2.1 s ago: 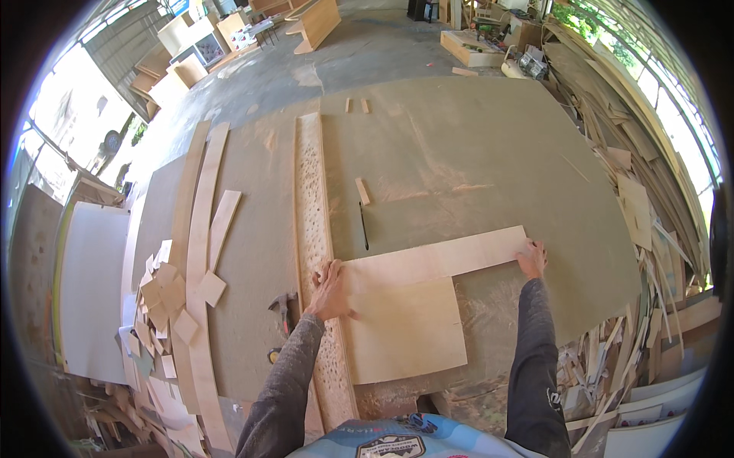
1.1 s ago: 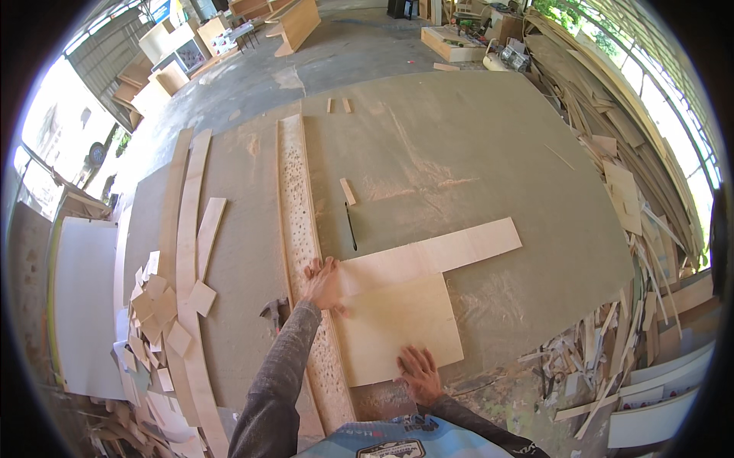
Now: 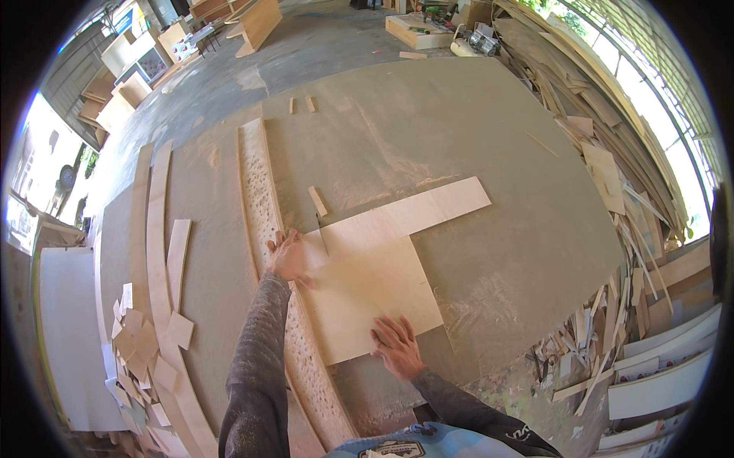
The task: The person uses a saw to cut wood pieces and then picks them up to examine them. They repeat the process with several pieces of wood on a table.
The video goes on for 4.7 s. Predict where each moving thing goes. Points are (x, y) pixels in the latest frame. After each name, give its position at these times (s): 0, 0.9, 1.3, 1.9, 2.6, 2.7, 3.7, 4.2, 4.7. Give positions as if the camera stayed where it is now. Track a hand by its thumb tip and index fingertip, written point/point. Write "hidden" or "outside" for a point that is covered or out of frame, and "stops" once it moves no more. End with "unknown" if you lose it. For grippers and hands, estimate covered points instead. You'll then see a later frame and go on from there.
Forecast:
wide pale plywood strip: (397, 220) (402, 210) (402, 210) (406, 209) (432, 240) (413, 263) (402, 274) (402, 278) (399, 272)
large rectangular plywood push board: (372, 299) (390, 347) (390, 349) (390, 351) (391, 349) (389, 348) (391, 347) stops
small plywood square: hidden (327, 304) (280, 309) (175, 348) stops
left hand: (308, 290)/(299, 240) (325, 318)/(311, 288) (266, 315)/(268, 317) (295, 373)/(288, 370) (399, 401)/(392, 373) (396, 400)/(388, 374) (341, 331)/(323, 283) (338, 336)/(318, 282) (327, 331)/(317, 280)
right hand: (375, 352)/(372, 333) (395, 397)/(391, 381) (400, 396)/(395, 380) (428, 227)/(422, 199) (461, 251)/(446, 218) (443, 269)/(424, 238) (405, 281)/(395, 269) (395, 401)/(394, 379) (395, 394)/(391, 375)

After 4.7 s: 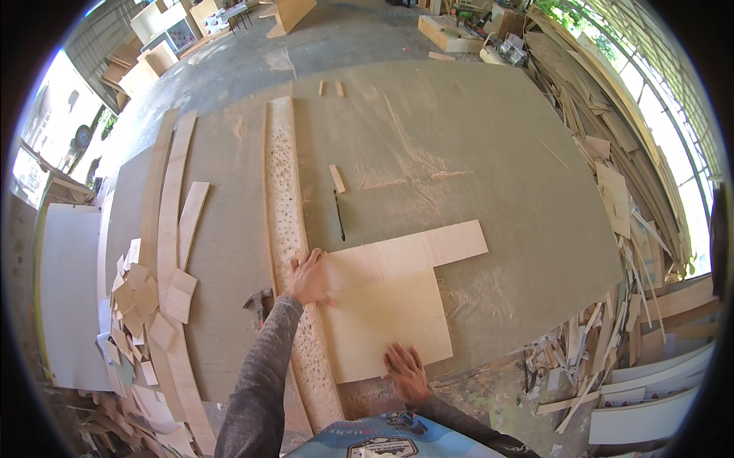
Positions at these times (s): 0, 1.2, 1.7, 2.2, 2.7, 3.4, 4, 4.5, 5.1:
wide pale plywood strip: (404, 254) (402, 199) (402, 199) (402, 199) (402, 199) (417, 212) (384, 260) stops
large rectangular plywood push board: (387, 324) (370, 271) (381, 307) (388, 328) stops
small plywood square: hidden (318, 219) (329, 255) (310, 278) (143, 298) stops
left hand: (327, 306)/(323, 255) (317, 253)/(312, 203) (324, 286)/(320, 239) (295, 287)/(288, 283) (172, 341)/(171, 341) (245, 363)/(233, 354) (333, 334)/(333, 319) (344, 324)/(333, 288) (332, 308)/(327, 263)
right hand: (385, 376)/(384, 357) (370, 323)/(368, 303) (380, 358)/(379, 339) (389, 380)/(389, 363) (395, 367)/(394, 357) (444, 223)/(432, 194) (411, 270)/(393, 247) (400, 268)/(388, 253) (393, 308)/(393, 288)

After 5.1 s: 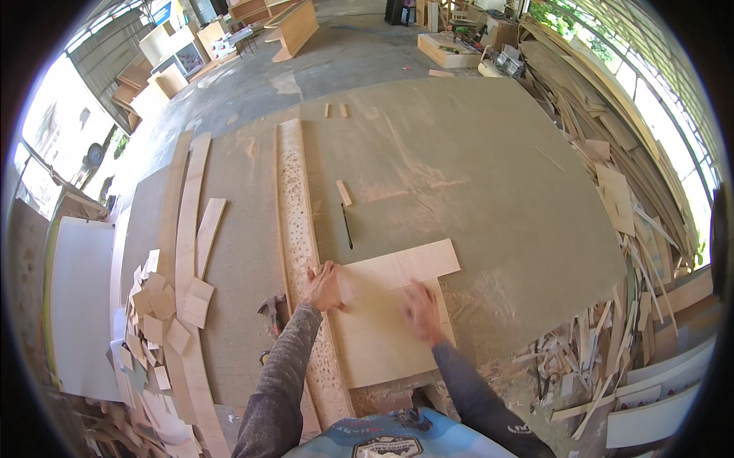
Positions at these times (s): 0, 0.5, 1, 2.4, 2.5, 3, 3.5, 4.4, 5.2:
wide pale plywood strip: (397, 267) (398, 266) (394, 248) (397, 213) (397, 213) (397, 213) (397, 213) (389, 264) (380, 269)
large rectangular plywood push board: (395, 332) (396, 332) (392, 313) (392, 311) (397, 323) (397, 329) stops
small plywood square: hidden hidden hidden (342, 262) (347, 273) (272, 280) (165, 299) stops
left hand: (345, 313)/(341, 271) (344, 312)/(340, 269) (339, 296)/(335, 254) (338, 291)/(335, 248) (342, 298)/(339, 257) (259, 290)/(259, 292) (248, 342)/(239, 340) (309, 337)/(302, 327) (354, 318)/(341, 264)
right hand: (403, 312)/(403, 293) (396, 383)/(394, 362) (391, 366)/(389, 345) (391, 362)/(388, 342) (397, 372)/(392, 354) (398, 379)/(398, 359) (410, 286)/(410, 270) (426, 272)/(411, 245) (401, 279)/(396, 263)

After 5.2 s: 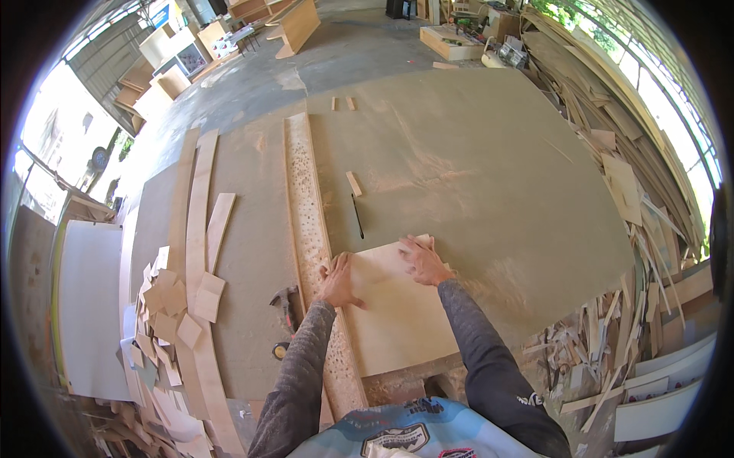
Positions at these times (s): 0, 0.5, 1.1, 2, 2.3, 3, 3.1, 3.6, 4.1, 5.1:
wide pale plywood strip: (389, 260) (390, 262) (390, 259) (384, 239) (382, 224) (388, 206) (388, 206) (388, 206) (388, 206) (405, 251)
large rectangular plywood push board: (405, 324) (403, 321) (407, 319) (401, 297) (397, 282) (394, 270) (399, 281) (409, 328) stops
small plywood square: hidden hidden hidden hidden hidden (343, 228) (347, 237) (356, 275) (178, 311) (178, 311)
left hand: (364, 309)/(350, 256) (350, 306)/(347, 257) (351, 304)/(345, 256) (346, 283)/(340, 237) (342, 269)/(337, 223) (340, 259)/(334, 213) (343, 268)/(337, 222) (341, 280)/(335, 274) (219, 342)/(213, 343) (293, 338)/(287, 332)
right hand: (410, 270)/(404, 253) (449, 289)/(455, 284) (407, 374)/(409, 351) (399, 350)/(399, 330) (396, 336)/(394, 317) (391, 324)/(390, 305) (395, 334)/(394, 316) (413, 376)/(412, 359) (424, 360)/(422, 349) (434, 268)/(427, 233)

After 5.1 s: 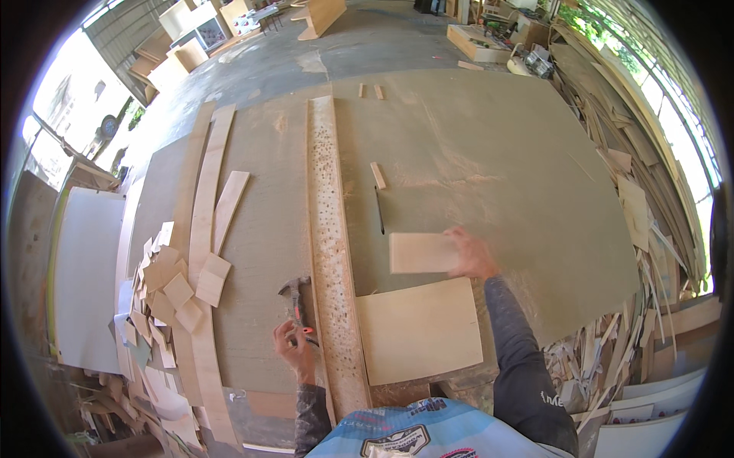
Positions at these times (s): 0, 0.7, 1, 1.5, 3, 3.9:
wide pale plywood strip: (425, 252) (385, 276) (393, 273) (392, 271) stops
left hand: (299, 330)/(294, 323) (348, 303)/(342, 294) (373, 301)/(363, 259) (368, 305)/(365, 259) (362, 304)/(363, 258) (360, 298)/(363, 259)
right hand: (450, 271)/(447, 235) (405, 279)/(403, 254) (404, 278)/(405, 250) (414, 360)/(420, 338) (419, 289)/(421, 281) (411, 377)/(409, 359)

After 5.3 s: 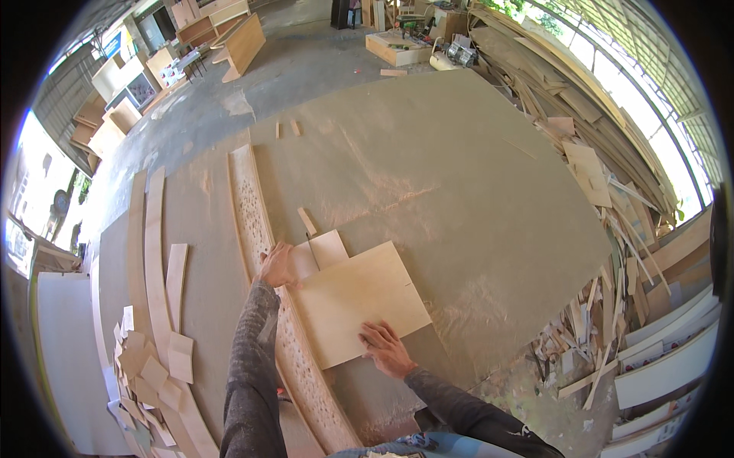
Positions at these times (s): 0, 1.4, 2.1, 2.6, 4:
wide pale plywood strip: (328, 250) (328, 250) (345, 214) (519, 228) (187, 343)
large rectangular plywood push board: (361, 303) (387, 359) stops
small plywood square: (302, 262) (143, 361) (143, 361) (143, 361) hidden
long narrow plywood strip: (157, 315) (157, 315) (157, 315) (157, 315) (142, 347)
left hand: (302, 289)/(293, 248) (227, 402)/(224, 400) (265, 457)/(257, 456) (259, 433)/(252, 433) (193, 380)/(173, 371)
right hand: (368, 355)/(362, 337) (400, 380)/(398, 368) (356, 234)/(364, 217) (518, 247)/(536, 226) (494, 390)/(497, 389)

